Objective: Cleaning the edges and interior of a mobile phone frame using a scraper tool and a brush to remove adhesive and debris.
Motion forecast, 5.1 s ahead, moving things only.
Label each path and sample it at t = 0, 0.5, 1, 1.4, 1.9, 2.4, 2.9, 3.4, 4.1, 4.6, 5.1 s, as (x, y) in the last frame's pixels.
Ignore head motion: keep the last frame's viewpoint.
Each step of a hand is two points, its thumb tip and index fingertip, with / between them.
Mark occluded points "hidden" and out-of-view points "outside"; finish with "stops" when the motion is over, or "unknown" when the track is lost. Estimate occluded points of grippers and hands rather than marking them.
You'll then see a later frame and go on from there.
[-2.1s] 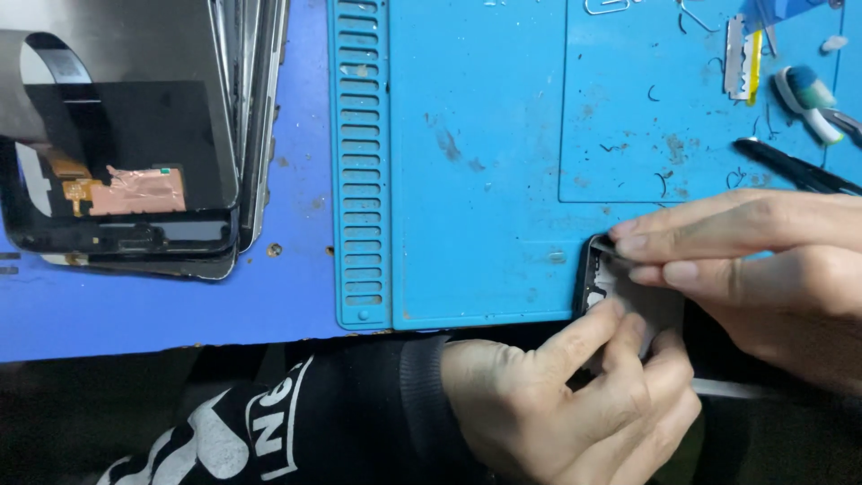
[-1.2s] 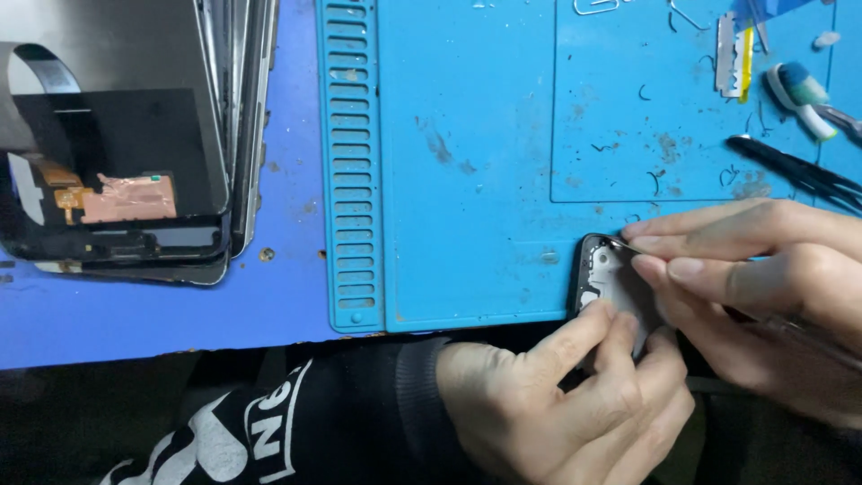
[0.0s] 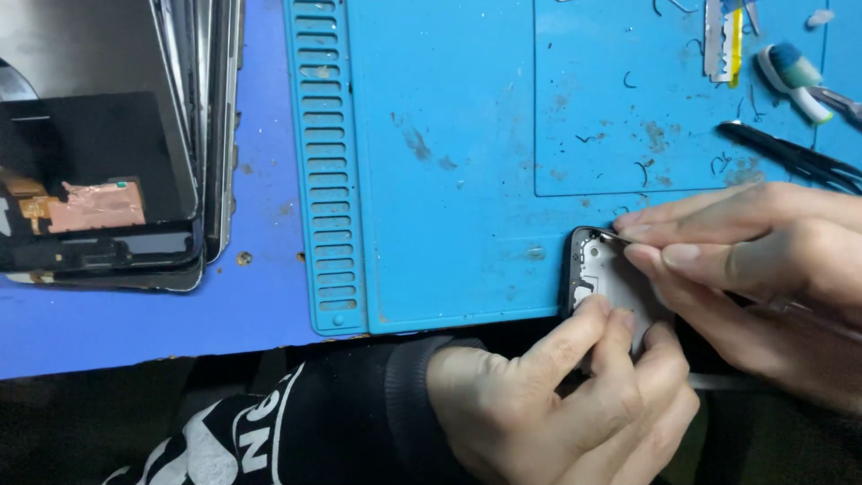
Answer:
phone frame with black and silver interior: (698, 318) (693, 325) (700, 320) (696, 318) (700, 320) (698, 322) (704, 324) (705, 320) (703, 330) (710, 336) (738, 354)
metal scraper tool: (743, 290) (755, 289) (801, 295) (802, 294) (778, 300) (766, 308) (814, 314) (822, 308) (828, 329) (835, 326) outside
left hand: (680, 370)/(675, 346) (679, 371)/(668, 353) (670, 367)/(669, 355) (663, 358)/(664, 350) (668, 372)/(669, 355) (661, 370)/(667, 359) (664, 368)/(671, 362) (668, 370)/(675, 367) (664, 383)/(678, 380) (665, 384)/(679, 389) (670, 384)/(695, 405)
right hand: (654, 279)/(706, 271) (665, 282)/(702, 264) (705, 277)/(729, 265) (689, 277)/(710, 267) (684, 293)/(689, 288) (694, 312)/(712, 302) (723, 292)/(738, 288) (724, 286)/(740, 289) (722, 297)/(719, 303) (738, 301)/(733, 302) (774, 321)/(795, 313)

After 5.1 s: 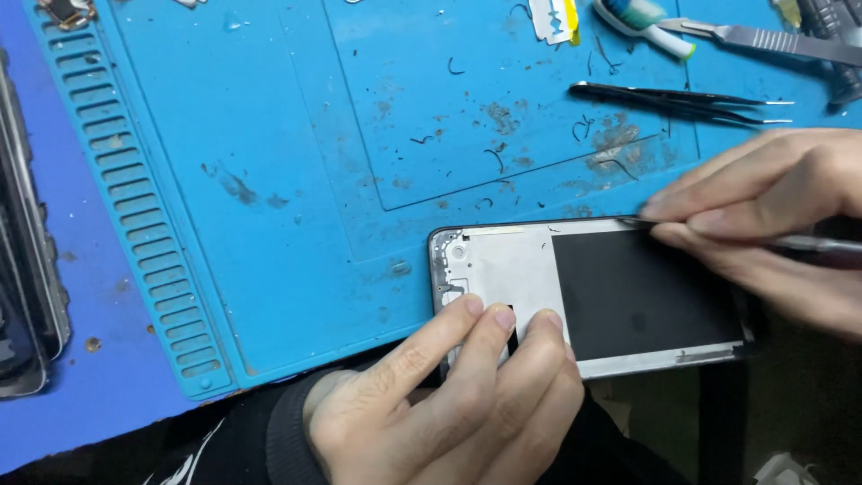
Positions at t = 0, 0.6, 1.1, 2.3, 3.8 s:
phone frame with black and silver interior: (595, 295) (597, 303) (591, 300) (442, 317) (444, 317)
metal scraper tool: (778, 241) (774, 255) (768, 253) (593, 272) (692, 281)
left hand: (541, 337)/(566, 351) (541, 337)/(567, 355) (505, 348)/(558, 359) (446, 352)/(457, 337) (435, 362)/(454, 343)
right hand: (677, 243)/(690, 232) (655, 251)/(689, 250) (655, 253)/(679, 246) (534, 280)/(559, 272) (616, 274)/(617, 268)

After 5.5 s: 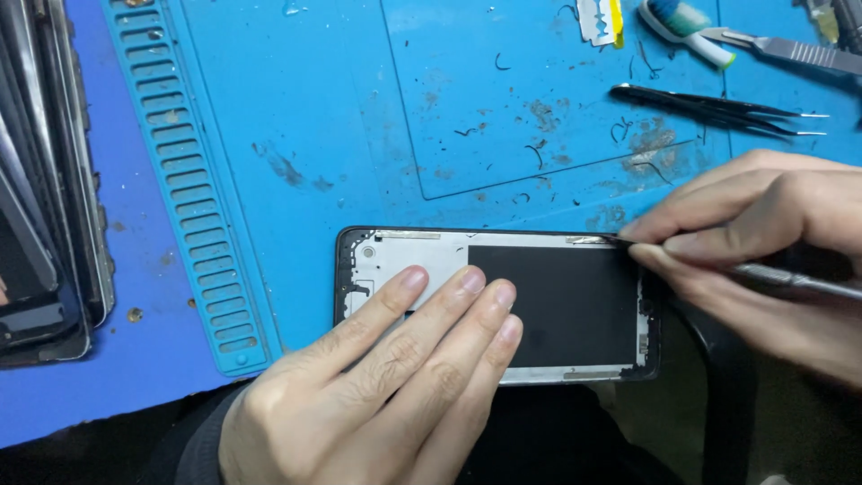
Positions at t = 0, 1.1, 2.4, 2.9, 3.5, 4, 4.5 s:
phone frame with black and silver interior: (497, 306) (503, 306) (636, 376) (638, 380) (639, 368) (631, 361) (633, 360)
metal scraper tool: (758, 272) (766, 297) (805, 250) (790, 278) (815, 304) (799, 278) (793, 279)
left hand: (488, 356)/(510, 332) (493, 356)/(516, 330) (542, 455)/(601, 447) (545, 439)/(592, 448) (555, 451)/(613, 445) (572, 466)/(614, 445) (575, 469)/(621, 442)
right hand: (689, 284)/(672, 253) (688, 267)/(694, 267) (665, 244)/(700, 235) (668, 246)/(719, 244) (678, 247)/(745, 257) (667, 247)/(724, 257) (665, 239)/(726, 254)

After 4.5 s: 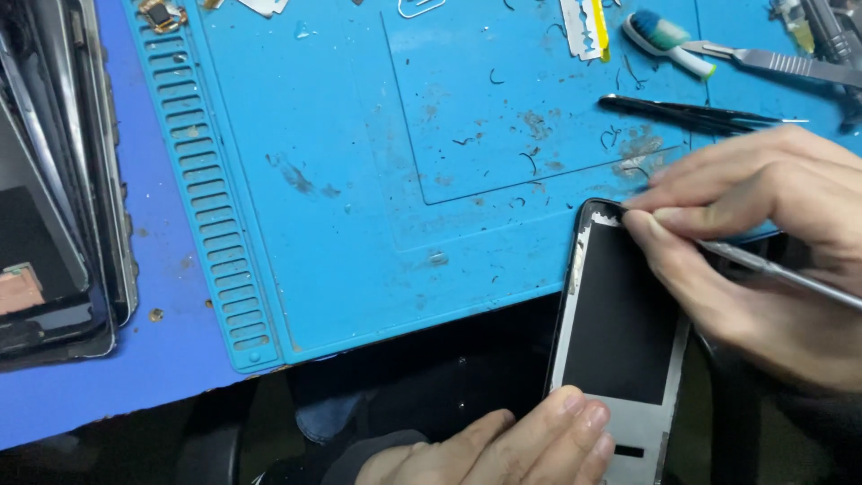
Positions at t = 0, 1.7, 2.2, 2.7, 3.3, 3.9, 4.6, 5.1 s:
phone frame with black and silver interior: (616, 350) hidden (627, 369) (600, 455) (375, 240) (399, 280) (393, 264) (373, 225)
metal scraper tool: (748, 260) hidden (806, 51) stops
green and white toothbrush: (676, 48) (676, 48) (676, 48) (676, 48) (676, 48) (652, 114) (768, 43) (610, 227)

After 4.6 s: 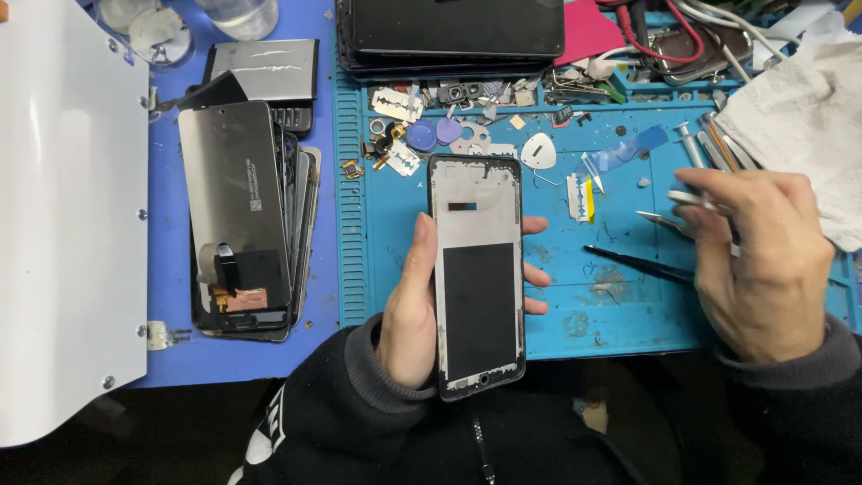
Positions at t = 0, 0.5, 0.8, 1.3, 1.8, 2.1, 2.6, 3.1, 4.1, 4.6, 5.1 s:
phone frame with black and silver interior: (478, 273) (470, 257) (478, 257) (479, 261) (485, 253) (485, 252) (482, 242) (496, 256) (493, 301) (501, 329) (434, 242)
green and white toothbrush: (706, 203) (621, 299) (545, 368) (544, 365) (541, 368) (581, 255) (562, 304) (565, 338) (619, 200) (594, 253) (569, 306)
left hand: (416, 218)/(509, 189) (404, 202)/(497, 183) (420, 204)/(509, 198) (421, 205)/(512, 202) (427, 194)/(523, 199) (422, 192)/(529, 194) (414, 189)/(512, 175) (433, 200)/(537, 200) (448, 235)/(537, 246) (481, 252)/(536, 221) (504, 295)/(443, 150)
right hand: (685, 213)/(684, 176) (623, 310)/(620, 286) (543, 360)/(539, 357) (559, 335)/(544, 328) (543, 360)/(539, 368) (588, 268)/(577, 257) (563, 307)/(558, 308) (574, 324)/(568, 322) (627, 212)/(620, 203) (615, 268)/(598, 260) (590, 267)/(572, 275)

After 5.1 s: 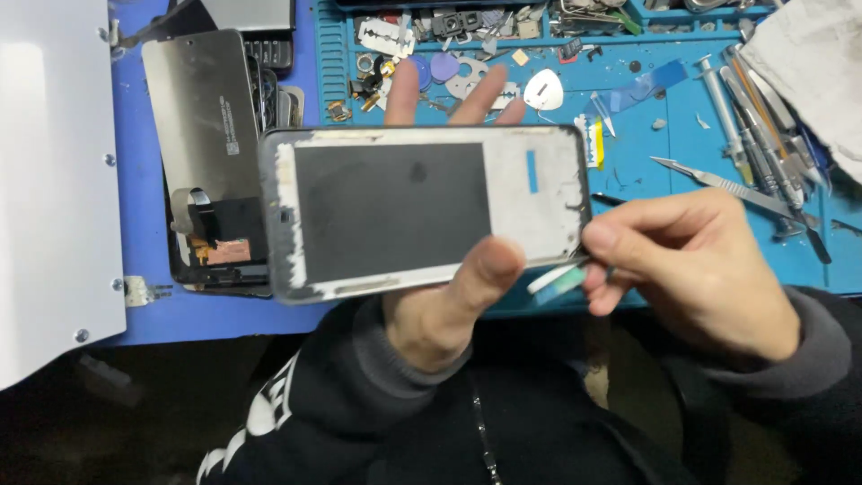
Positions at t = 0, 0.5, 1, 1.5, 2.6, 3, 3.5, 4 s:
phone frame with black and silver interior: (428, 212) (391, 164) (403, 183) (396, 179) (412, 186) (466, 171) (510, 213) (508, 229)
green and white toothbrush: (572, 275) (565, 284) (623, 175) (617, 177) (650, 137) (596, 264) (661, 72) (568, 294)
left hand: (509, 275)/(436, 104) (402, 158)/(450, 88) (393, 163)/(449, 103) (393, 162)/(451, 101) (420, 180)/(477, 123) (377, 115)/(520, 86) (452, 135)/(578, 157) (458, 145)/(570, 162)
right hand: (600, 235)/(579, 244) (580, 282)/(572, 265) (627, 202)/(627, 180) (629, 204)/(629, 188) (650, 187)/(662, 175) (612, 272)/(596, 254) (679, 115)/(659, 102) (624, 261)/(603, 254)

